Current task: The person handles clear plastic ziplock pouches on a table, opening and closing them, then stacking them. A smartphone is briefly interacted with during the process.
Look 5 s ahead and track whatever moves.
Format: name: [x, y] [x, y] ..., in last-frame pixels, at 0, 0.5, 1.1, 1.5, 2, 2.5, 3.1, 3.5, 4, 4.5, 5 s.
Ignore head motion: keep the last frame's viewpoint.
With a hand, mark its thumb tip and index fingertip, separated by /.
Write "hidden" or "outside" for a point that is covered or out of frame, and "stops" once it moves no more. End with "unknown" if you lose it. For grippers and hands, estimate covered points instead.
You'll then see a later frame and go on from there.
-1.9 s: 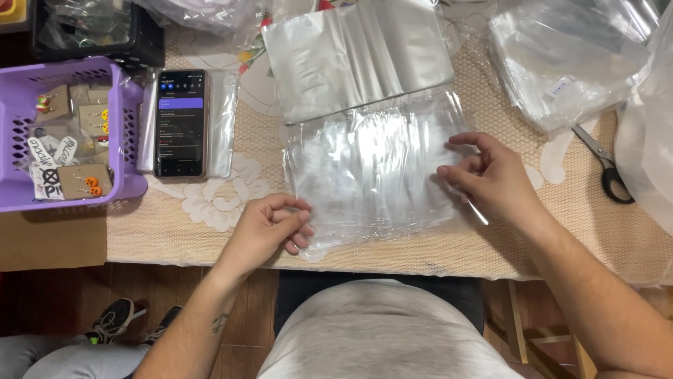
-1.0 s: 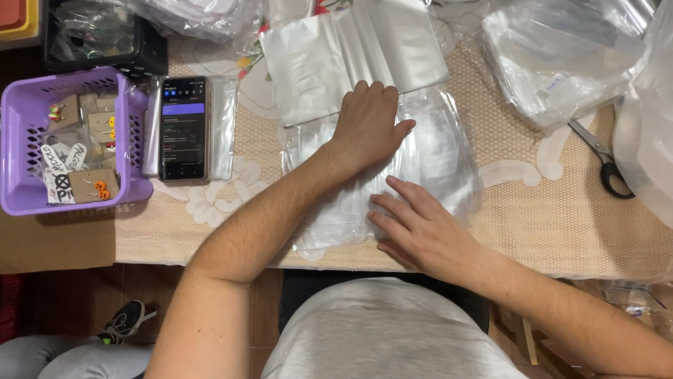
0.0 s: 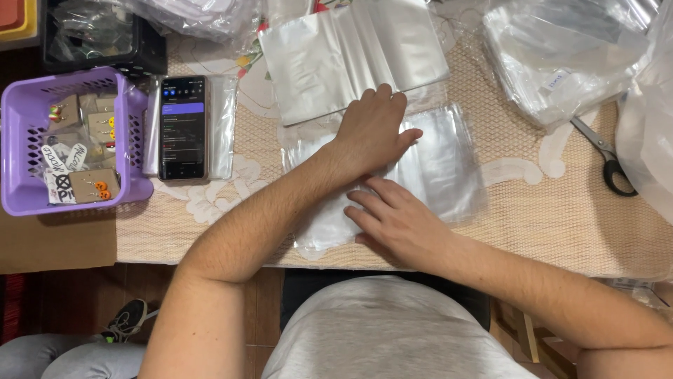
bunch of clear plastic pouches: [354, 58] [354, 58] [354, 58] [354, 58] [354, 56] [352, 54] [356, 44] [355, 62] [353, 59] [260, 43] [249, 49]
left hand: [414, 132]/[398, 109] [424, 135]/[406, 111] [407, 134]/[386, 114] [354, 110]/[346, 89] [338, 105]/[334, 107] [333, 100]/[322, 99] [307, 36]/outside [319, 50]/[330, 44] [305, 54]/[318, 45] [191, 32]/[186, 20] [162, 43]/[150, 24]
right hand: [355, 235]/[345, 206] [378, 243]/[368, 205] [363, 227]/[351, 206] [387, 136]/[387, 101] [375, 100]/[376, 80] [376, 77]/[381, 69] outside [415, 5]/[412, 19] [433, 3]/[442, 13] unknown

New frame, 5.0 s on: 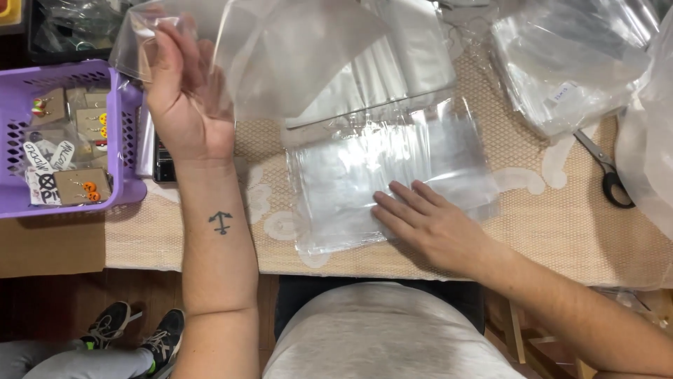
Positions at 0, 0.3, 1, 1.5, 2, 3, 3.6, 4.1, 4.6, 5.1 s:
bunch of clear plastic pouches: [258, 51] [294, 65] [381, 98] [342, 71] [220, 45] [351, 86] [246, 54] [240, 59] [344, 97] [354, 84]
clear plastic pouch: hidden hidden hidden [466, 74] [388, 178] [392, 182] [392, 182] hidden hidden hidden
clear plastic pouch: hidden hidden hidden hidden hidden hidden [502, 57] [388, 174] [393, 182] [393, 182]
left hand: [168, 41]/[155, 21] [256, 68]/[266, 62] [327, 92]/[336, 63] [280, 57]/[282, 40] [123, 53]/[88, 19] [315, 90]/[312, 34] [189, 43]/[169, 15] [170, 44]/[141, 8] [305, 91]/[309, 42] [302, 73]/[308, 52]
right hand: [394, 239]/[374, 209] [448, 170]/[444, 122] [463, 90]/[480, 98] [556, 31]/[539, 4] [420, 214]/[375, 190] [436, 116]/[433, 112] [604, 96]/[577, 52] [371, 239]/[369, 191] [423, 122]/[409, 115] [477, 79]/[483, 90]

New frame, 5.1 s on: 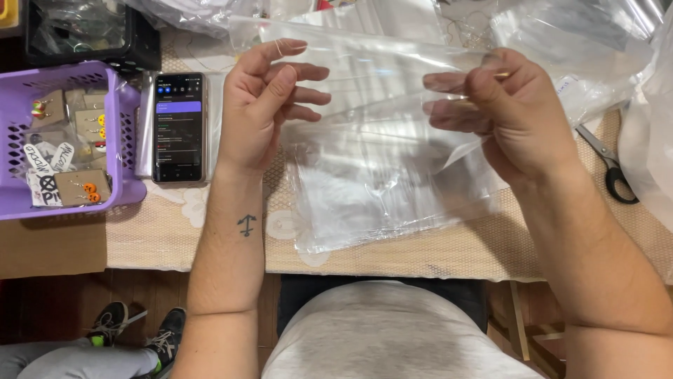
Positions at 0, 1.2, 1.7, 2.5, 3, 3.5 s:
bunch of clear plastic pouches: [347, 79] [320, 61] [344, 81] [321, 61] [251, 44] [277, 53]
clear plastic pouch: [431, 100] [384, 171] [384, 173] [384, 173] hidden hidden
clear plastic pouch: hidden hidden hidden [479, 63] [386, 171] [383, 170]
left hand: [294, 69]/[301, 48] [254, 55]/[244, 26] [291, 85]/[289, 34] [278, 62]/[266, 18] [203, 39]/[185, 15] [240, 49]/[228, 24]
right hand: [472, 71]/[478, 83] [399, 192]/[401, 151] [471, 57]/[484, 27] outside [375, 208]/[378, 206] [368, 223]/[370, 194]

